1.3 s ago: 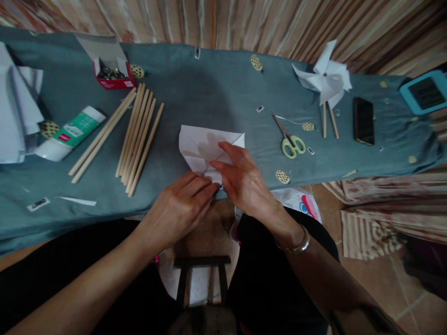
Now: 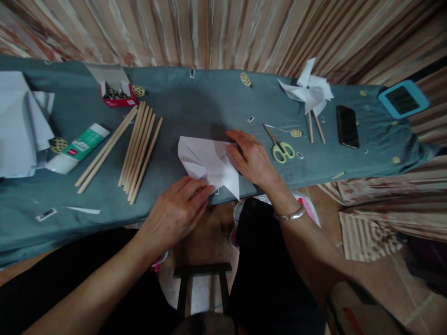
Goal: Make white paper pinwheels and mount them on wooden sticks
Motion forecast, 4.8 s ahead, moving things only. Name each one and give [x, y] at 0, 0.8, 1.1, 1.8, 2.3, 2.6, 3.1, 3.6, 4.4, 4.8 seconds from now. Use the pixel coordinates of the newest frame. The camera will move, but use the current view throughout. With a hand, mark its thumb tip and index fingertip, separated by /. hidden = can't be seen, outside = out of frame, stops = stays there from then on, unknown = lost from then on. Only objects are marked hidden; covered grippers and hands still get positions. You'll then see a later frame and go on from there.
white paper pinwheel: [209, 167] [201, 168] [199, 166] [198, 169] stops
left hand: [205, 199]/[216, 191] [205, 200]/[208, 189] [201, 200]/[207, 197] [191, 202]/[196, 200] [191, 206]/[196, 202] stops
right hand: [230, 148]/[223, 135] [240, 165]/[230, 159] [242, 171]/[225, 166] [225, 193]/[219, 192] [211, 179]/[208, 180] [205, 177]/[203, 178] [203, 176]/[201, 177] [202, 175]/[201, 177] [202, 176]/[198, 176] [207, 178]/[192, 176]

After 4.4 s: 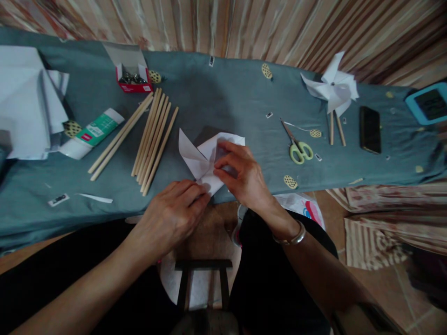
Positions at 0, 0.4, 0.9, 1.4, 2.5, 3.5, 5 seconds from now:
white paper pinwheel: [211, 164] [211, 165] [211, 163] [210, 163] [209, 155] [234, 163] [233, 161]
left hand: [204, 204]/[209, 200] [203, 203]/[208, 200] [203, 201]/[207, 198] [204, 198]/[209, 191] [186, 175]/[199, 171] [210, 187]/[221, 183] [229, 190]/[236, 178]
right hand: [216, 170]/[212, 170] [221, 174]/[205, 170] [221, 180]/[210, 167] [217, 181]/[203, 167] [250, 154]/[244, 145] [258, 165]/[260, 153] [244, 174]/[239, 173]

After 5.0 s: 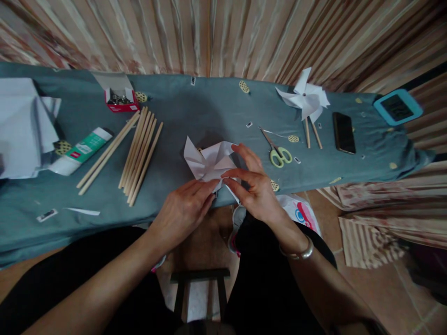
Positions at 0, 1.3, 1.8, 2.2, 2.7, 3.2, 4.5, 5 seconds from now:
white paper pinwheel: [214, 169] [212, 167] [212, 167] [212, 168] [211, 168] [211, 168] [207, 169] [200, 170]
left hand: [212, 197]/[219, 185] [209, 193]/[214, 186] [208, 192]/[214, 186] [208, 191]/[214, 186] [196, 184]/[199, 182] [177, 168]/[176, 155] [194, 162]/[202, 159] [203, 172]/[199, 164]
right hand: [225, 181]/[221, 180] [226, 170]/[216, 169] [226, 173]/[213, 171] [223, 176]/[212, 172] [220, 187]/[211, 174] [217, 180]/[210, 176] [217, 186]/[205, 172] [211, 196]/[197, 173]

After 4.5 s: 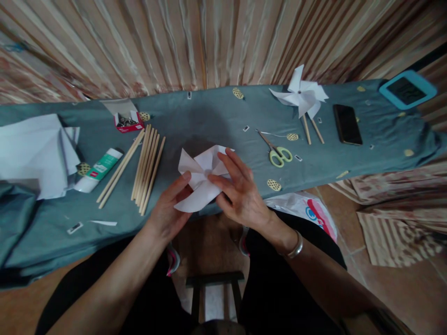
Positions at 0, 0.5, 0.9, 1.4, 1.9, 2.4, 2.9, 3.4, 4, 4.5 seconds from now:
left hand: [194, 171]/[202, 168] [203, 180]/[200, 172] [203, 179]/[202, 171] [204, 179]/[200, 173] [205, 178]/[202, 172] [209, 180]/[205, 174] [208, 177]/[205, 171] [207, 172]/[203, 167] stops
right hand: [219, 191]/[207, 179] [214, 201]/[198, 181] [209, 207]/[200, 183] [210, 207]/[204, 179] [224, 177]/[223, 182] [216, 181]/[222, 187] [224, 180]/[228, 171] [214, 188]/[213, 182] [217, 184]/[214, 185] [220, 178]/[219, 181]

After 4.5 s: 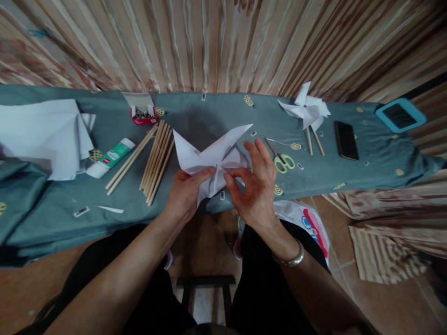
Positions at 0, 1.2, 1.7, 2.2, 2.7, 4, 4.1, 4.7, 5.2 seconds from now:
white paper pinwheel: [218, 167] [218, 166] [219, 169] [221, 174] [221, 171] [216, 174] stops
left hand: [219, 167]/[216, 163] [221, 165]/[214, 161] [220, 172]/[215, 164] [222, 176]/[216, 171] stops
right hand: [230, 175]/[227, 179] [228, 177]/[229, 179] [234, 172]/[234, 167] [223, 176]/[227, 182] [232, 169]/[233, 184] [213, 179]/[223, 179] [213, 178]/[223, 180] [211, 178]/[223, 183] [215, 176]/[224, 181]

